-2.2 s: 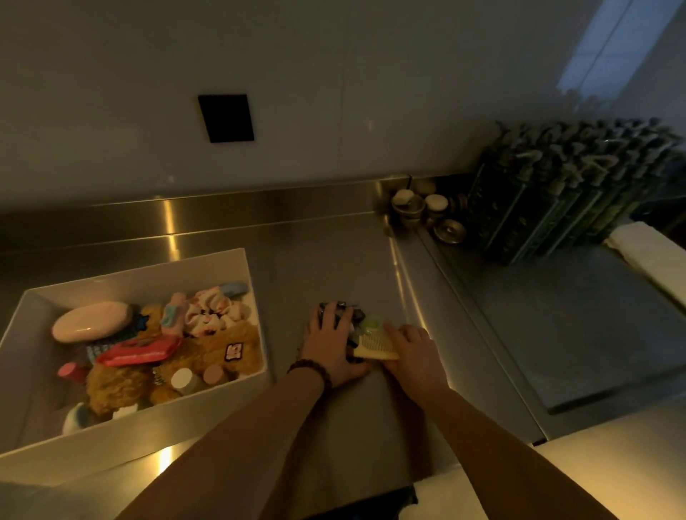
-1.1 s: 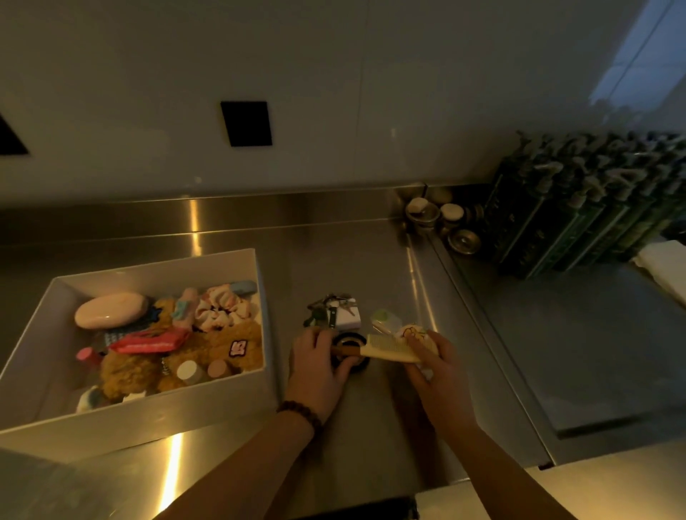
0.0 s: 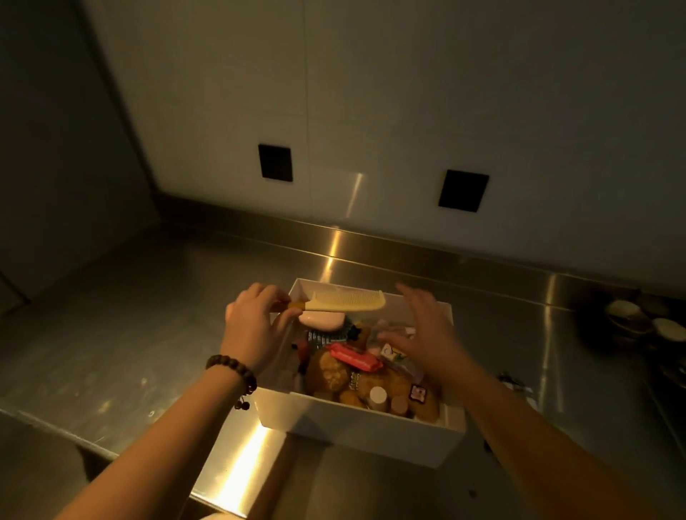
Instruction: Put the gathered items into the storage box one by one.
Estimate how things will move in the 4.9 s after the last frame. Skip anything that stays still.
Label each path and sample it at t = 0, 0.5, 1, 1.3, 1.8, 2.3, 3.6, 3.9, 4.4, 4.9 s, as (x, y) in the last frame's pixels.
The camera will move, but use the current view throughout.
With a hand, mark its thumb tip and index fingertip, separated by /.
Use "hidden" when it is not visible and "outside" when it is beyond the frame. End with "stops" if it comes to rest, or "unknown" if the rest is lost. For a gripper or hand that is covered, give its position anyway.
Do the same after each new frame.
wooden-handled knife with yellow sheath: (332, 302) (379, 316) (383, 327) (378, 320) stops
keychain bunch with green charm: (510, 383) (510, 383) (510, 383) (510, 383) (505, 385) (501, 387) (333, 381) (337, 395) stops
small clear case with green contents: (565, 433) (565, 433) (565, 433) (567, 432) (571, 430) (576, 428) (404, 335) (387, 339) (313, 331) (307, 343)
left hand: (297, 306)/(291, 302) (358, 306)/(359, 300) (371, 325)/(359, 318) (444, 324)/(428, 300) (557, 411)/(545, 384) (535, 414)/(507, 375) (347, 375)/(357, 367) (327, 356)/(334, 322) (305, 360)/(284, 306) (339, 351)/(323, 299)
right hand: (376, 333)/(387, 286) (392, 330)/(390, 324) (373, 349)/(390, 316) (449, 332)/(454, 302) (562, 437)/(568, 401) (572, 435)/(572, 402) (399, 352)/(396, 320) (381, 354)/(378, 321) (312, 338)/(312, 314) (366, 331)/(369, 292)

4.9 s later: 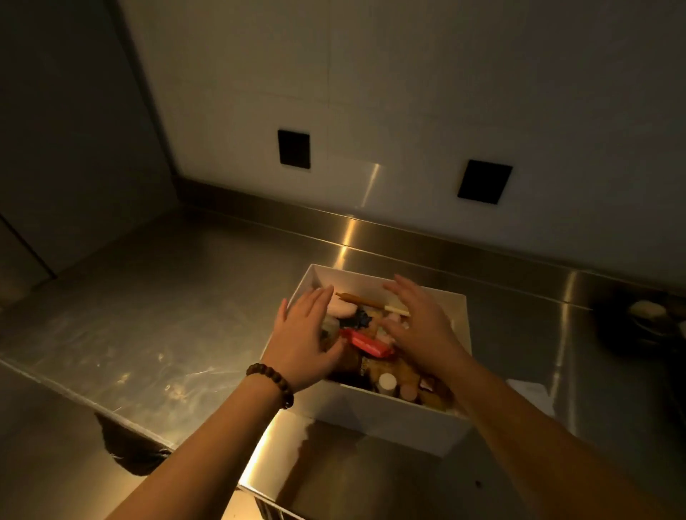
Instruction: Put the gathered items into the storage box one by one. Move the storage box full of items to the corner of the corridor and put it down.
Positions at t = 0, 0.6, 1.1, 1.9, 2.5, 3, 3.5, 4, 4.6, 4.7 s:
white storage box: (373, 356) (373, 356) (373, 356) (373, 356) (373, 356) (373, 356) (365, 346) (362, 345) (472, 380) (540, 420)
round black case with gold ring: hidden (537, 436) (519, 438) (413, 310) (357, 312) (351, 309) (343, 307) stops
white square charger: (532, 397) (535, 399) (534, 398) (503, 299) (394, 324) (382, 322) hidden hidden hidden hidden
left hand: (349, 334)/(334, 282) (581, 448)/(564, 385) (560, 466)/(513, 392) (431, 332)/(423, 274) (358, 320)/(356, 290) (357, 323)/(350, 285) (323, 296)/(305, 260) (313, 307)/(307, 269) (412, 321)/(412, 271) (469, 342)/(470, 284)
right hand: (376, 317)/(381, 278) (540, 405)/(541, 372) (533, 414)/(537, 379) (502, 319)/(510, 282) (390, 336)/(400, 301) (378, 323)/(389, 290) (428, 322)/(466, 294) (439, 334)/(454, 309) (573, 385)/(602, 359) (658, 439)/outside

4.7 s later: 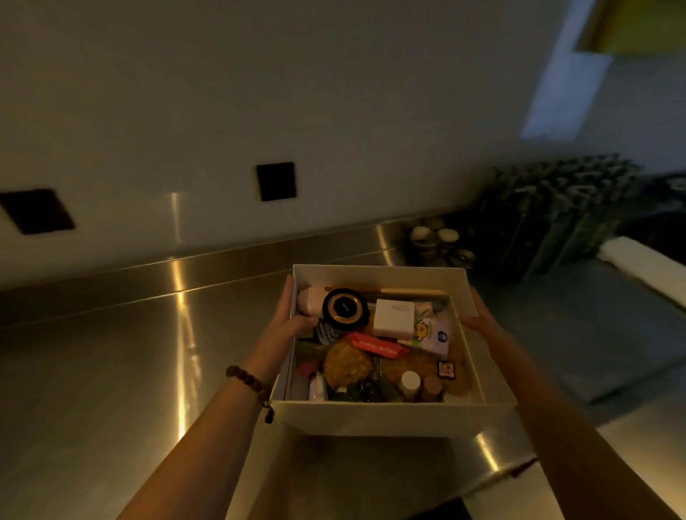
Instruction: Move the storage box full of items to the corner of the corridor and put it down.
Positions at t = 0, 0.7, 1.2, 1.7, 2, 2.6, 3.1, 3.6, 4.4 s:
white storage box: (386, 348) outside outside hidden hidden hidden outside outside outside
left hand: (318, 323)/(299, 275) outside outside unknown
right hand: (443, 315)/(453, 280) outside unknown

